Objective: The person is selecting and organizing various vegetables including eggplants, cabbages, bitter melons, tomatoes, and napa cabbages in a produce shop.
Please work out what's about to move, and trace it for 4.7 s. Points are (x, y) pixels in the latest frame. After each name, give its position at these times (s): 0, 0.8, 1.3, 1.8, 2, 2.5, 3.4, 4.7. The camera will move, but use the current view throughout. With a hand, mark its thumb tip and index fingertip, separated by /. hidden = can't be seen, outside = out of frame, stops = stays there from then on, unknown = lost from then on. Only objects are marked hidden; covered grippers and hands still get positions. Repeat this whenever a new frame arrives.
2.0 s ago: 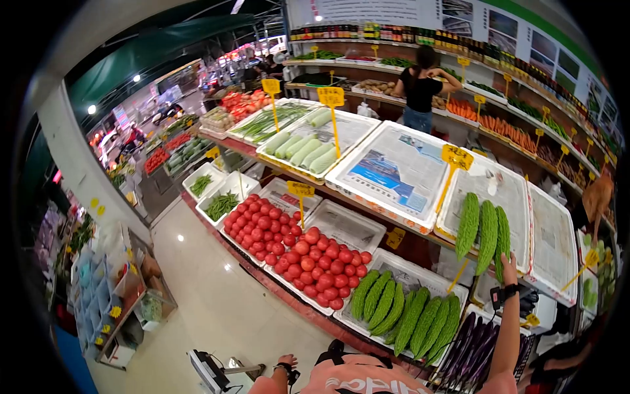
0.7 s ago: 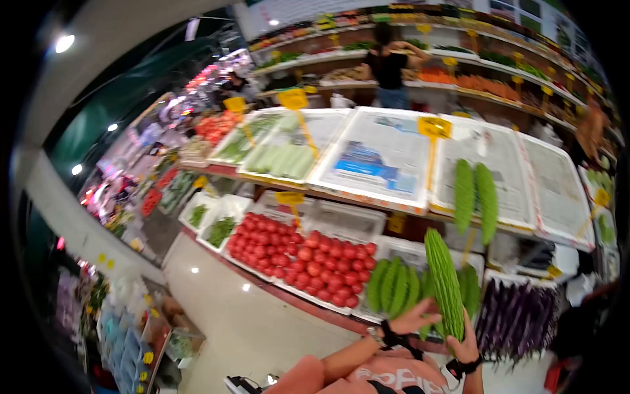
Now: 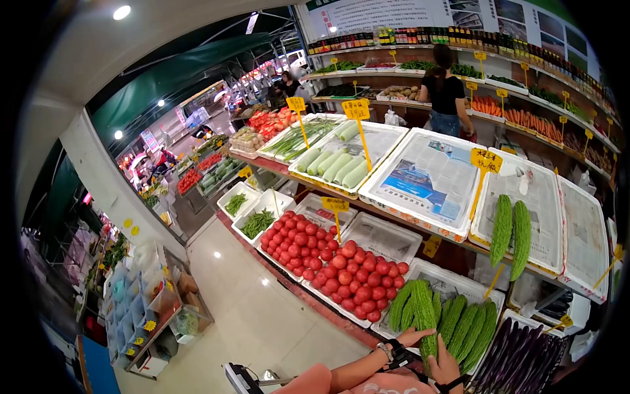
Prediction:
green bitter melon: (425, 320) (420, 318) (418, 317) (439, 319) (442, 316) (440, 314) (437, 321) (437, 321)
green bitter melon: (502, 229) (502, 229) (502, 229) (502, 229) (502, 229) (502, 229) (505, 230) (426, 314)

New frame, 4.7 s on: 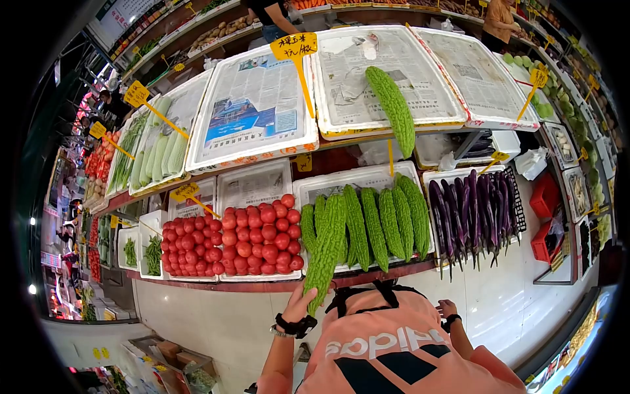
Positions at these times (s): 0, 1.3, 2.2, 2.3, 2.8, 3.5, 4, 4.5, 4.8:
green bitter melon: (327, 251) (337, 224) (338, 232) (338, 232) (338, 232) (338, 232) (338, 232) (338, 232) hidden
green bitter melon: (394, 108) (394, 108) (394, 108) (394, 107) (388, 107) (367, 120) (328, 196) (308, 249) (318, 235)
left hand: (316, 287)/(322, 277) (351, 253)/(339, 260) (406, 148)/(381, 138) (416, 134)/(379, 127) (419, 127)/(390, 114) (384, 150)/(383, 147) (332, 263)/(314, 225) (321, 293)/(303, 270) (330, 263)/(315, 250)
right hand: (440, 302)/(438, 302) (437, 327)/(436, 326) (434, 324)/(430, 326) (433, 326)/(430, 327) (422, 339)/(421, 338) (430, 331)/(428, 330) (441, 306)/(439, 306) (441, 286)/(440, 286) (452, 297)/(452, 298)

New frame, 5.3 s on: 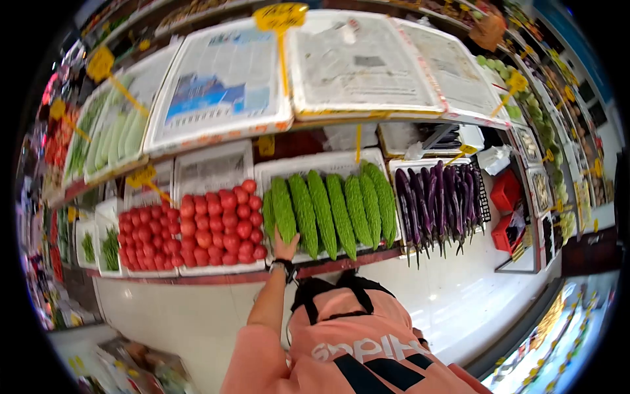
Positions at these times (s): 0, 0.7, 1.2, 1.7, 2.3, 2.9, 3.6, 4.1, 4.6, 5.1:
left hand: (299, 236)/(278, 225) (288, 257)/(276, 243) (268, 311)/(266, 308) (246, 343)/(245, 339) (208, 339)/(212, 336) (182, 317)/(185, 315) (141, 260)/(131, 249) (146, 256)/(136, 243) (146, 257)/(135, 244) (142, 242)/(132, 230)
right hand: (404, 331)/(404, 330) (398, 309)/(397, 307) (393, 290)/(392, 289) (353, 289)/(351, 288) (252, 306)/(251, 299) (225, 281)/(228, 277) (234, 292)/(236, 290) (241, 319)/(242, 319) (243, 326)/(246, 326) (240, 324)/(242, 325)

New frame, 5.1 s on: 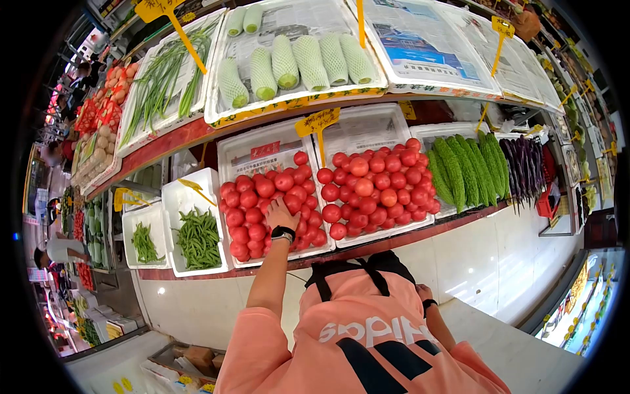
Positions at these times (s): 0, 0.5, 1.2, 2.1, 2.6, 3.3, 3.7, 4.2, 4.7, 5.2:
left hand: (298, 213)/(281, 198) (305, 209)/(288, 192) (346, 208)/(337, 189) (297, 210)/(279, 196) (296, 212)/(280, 193) (298, 212)/(280, 194) (300, 214)/(285, 193) (329, 225)/(315, 208) (432, 277)/(428, 266) (451, 266)/(449, 263)
right hand: (416, 286)/(414, 286) (416, 291)/(414, 291) (418, 302)/(416, 302) (415, 293)/(414, 293) (415, 293)/(413, 293) (415, 293)/(413, 294) (416, 297)/(415, 297) (428, 303)/(424, 304) (443, 326)/(437, 327) (461, 337)/(456, 337)

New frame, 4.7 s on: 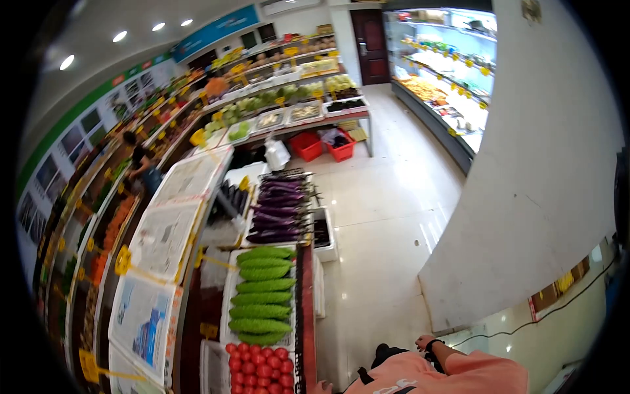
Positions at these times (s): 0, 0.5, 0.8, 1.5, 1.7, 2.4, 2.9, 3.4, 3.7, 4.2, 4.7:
left hand: (331, 384)/(324, 381) (341, 346)/(340, 344) (340, 322)/(340, 326) (355, 215)/(355, 219) (359, 200)/(359, 205) (374, 153)/(375, 158) (393, 100)/(393, 103) (392, 89)/(391, 91) (381, 91)/(381, 94) (371, 80)/(371, 82) (356, 70)/(353, 70)
right hand: (415, 343)/(416, 345) (435, 317)/(436, 320) (429, 264)/(429, 267) (437, 153)/(438, 153) (441, 154)/(443, 156) (433, 136)/(434, 140) (441, 132)/(442, 136) (430, 95)/(430, 97) (422, 89)/(421, 90) (410, 90)/(411, 91) (381, 77)/(382, 77)

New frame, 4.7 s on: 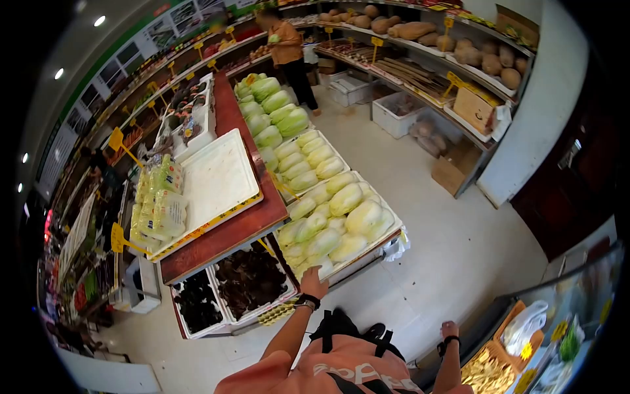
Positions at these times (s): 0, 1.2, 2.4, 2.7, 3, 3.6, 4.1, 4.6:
left hand: (327, 280)/(320, 267) (325, 242)/(319, 227) (334, 238)/(323, 222) (368, 221)/(357, 208) (430, 208)/(426, 205) (412, 193)/(410, 198) (387, 185)/(390, 190) (353, 144)/(355, 148)
right hand: (439, 327)/(441, 328) (430, 230)/(429, 233) (439, 241)/(440, 244) (454, 235)/(454, 238) (482, 231)/(480, 234) (465, 176)/(465, 178) (425, 127)/(427, 132) (361, 95)/(361, 98)

